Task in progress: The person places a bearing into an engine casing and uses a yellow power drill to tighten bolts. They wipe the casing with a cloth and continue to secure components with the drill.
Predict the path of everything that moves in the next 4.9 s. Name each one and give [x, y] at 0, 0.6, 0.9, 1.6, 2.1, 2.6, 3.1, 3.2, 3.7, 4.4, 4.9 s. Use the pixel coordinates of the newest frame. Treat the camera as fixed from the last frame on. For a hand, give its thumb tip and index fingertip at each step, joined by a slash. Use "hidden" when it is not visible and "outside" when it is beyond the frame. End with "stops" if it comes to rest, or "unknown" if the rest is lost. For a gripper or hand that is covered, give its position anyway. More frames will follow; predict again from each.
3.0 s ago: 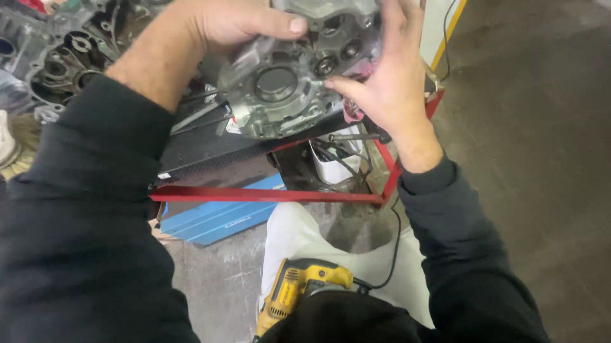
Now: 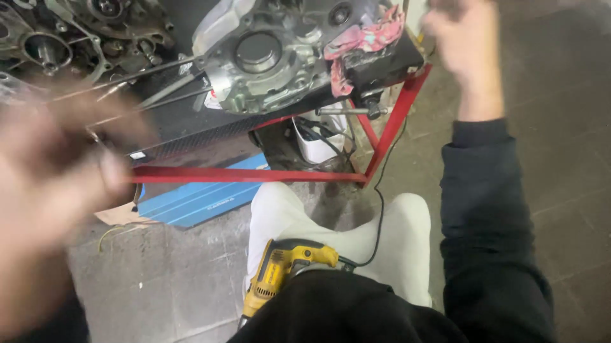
yellow power drill: [277, 265] [285, 272] [292, 281] [410, 242] [384, 203] [392, 164] [394, 149] [395, 148] [398, 145] [394, 146] [392, 145]
left hand: [151, 220]/[157, 182] [290, 290]/[267, 255] [289, 302]/[270, 257] [347, 255]/[372, 191] [334, 199]/[365, 153] [339, 120]/[377, 115] [340, 99]/[383, 95] [342, 99]/[384, 94] [350, 97]/[389, 94] [343, 94]/[385, 95] [340, 94]/[384, 95]
right hand: [431, 22]/[440, 2] [422, 97]/[422, 100] [335, 277]/[318, 245] [388, 323]/[387, 272] [360, 271]/[376, 220] [364, 241]/[382, 201] [364, 220]/[379, 187] [363, 217]/[379, 185] [360, 214]/[379, 184] [359, 214]/[376, 186] [357, 216]/[371, 193]

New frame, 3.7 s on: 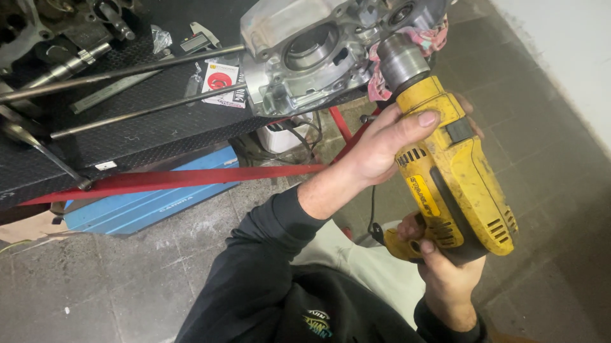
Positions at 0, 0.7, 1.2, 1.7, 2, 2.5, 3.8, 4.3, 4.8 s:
yellow power drill: [449, 164] [445, 165] [444, 164] [444, 163] [447, 161] [450, 158] [456, 158] [459, 158] [471, 153]
left hand: [432, 118]/[462, 113] [428, 116]/[460, 115] [425, 115]/[459, 114] [423, 112]/[459, 114] [422, 110]/[458, 111] [423, 107]/[458, 108] [424, 107]/[460, 109] [424, 109]/[459, 110] [427, 101]/[464, 100]
right hand: [424, 245]/[431, 207] [421, 245]/[431, 210] [418, 246]/[426, 218] [418, 246]/[425, 220] [420, 247]/[424, 222] [424, 243]/[430, 214] [423, 242]/[433, 211] [425, 242]/[434, 211] [442, 242]/[452, 210]

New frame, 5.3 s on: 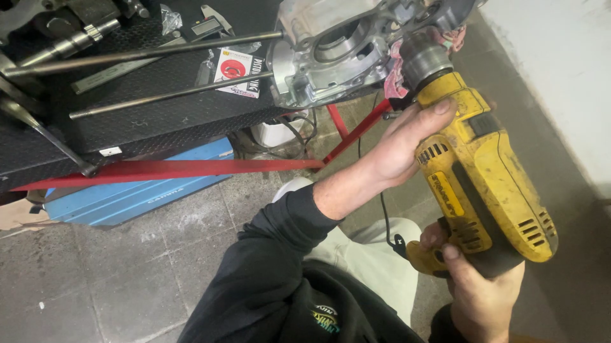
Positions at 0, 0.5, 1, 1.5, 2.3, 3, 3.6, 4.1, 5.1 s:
yellow power drill: [475, 160] [473, 163] [472, 163] [469, 166] [464, 170] [464, 172] [463, 172] [455, 173] [454, 173]
left hand: [446, 106]/[480, 111] [445, 109]/[479, 114] [443, 112]/[474, 114] [439, 115]/[471, 116] [436, 115]/[473, 118] [435, 117]/[473, 121] [434, 119]/[471, 122] stops
right hand: [448, 246]/[459, 214] [444, 249]/[457, 210] [446, 249]/[454, 222] [443, 252]/[454, 218] [437, 254]/[448, 218] [436, 256]/[447, 223] [439, 258]/[447, 225] [431, 259]/[442, 221] [429, 262]/[442, 219]

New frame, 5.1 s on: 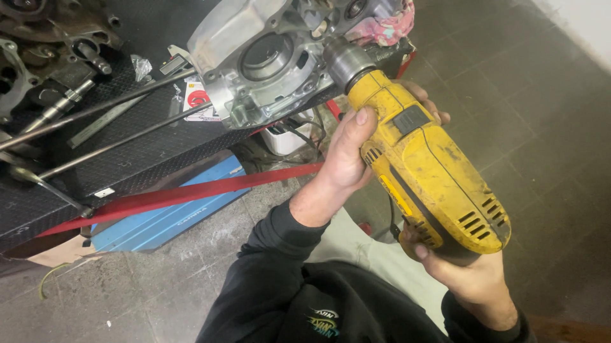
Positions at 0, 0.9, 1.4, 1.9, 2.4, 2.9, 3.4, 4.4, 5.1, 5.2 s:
left hand: [362, 116]/[418, 103] [363, 114]/[418, 101] [365, 111]/[419, 100] [363, 111]/[417, 101] [363, 111]/[417, 99] [364, 108]/[413, 101] [365, 107]/[416, 97] [369, 106]/[421, 95] stops
right hand: [421, 252]/[427, 205] [424, 250]/[428, 205] [424, 250]/[430, 206] [426, 250]/[429, 203] [423, 247]/[432, 196] [425, 247]/[434, 194] [424, 245]/[436, 190] stops

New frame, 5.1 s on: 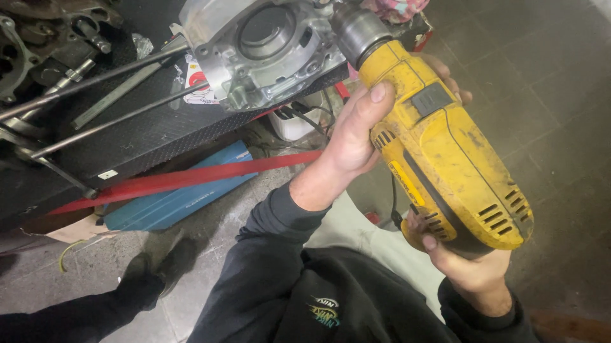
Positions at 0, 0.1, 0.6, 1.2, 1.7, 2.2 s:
right hand: [429, 238]/[452, 181] [428, 239]/[451, 182] [429, 238]/[448, 186] [426, 235]/[445, 184] [425, 234]/[442, 190] [418, 230]/[434, 189]

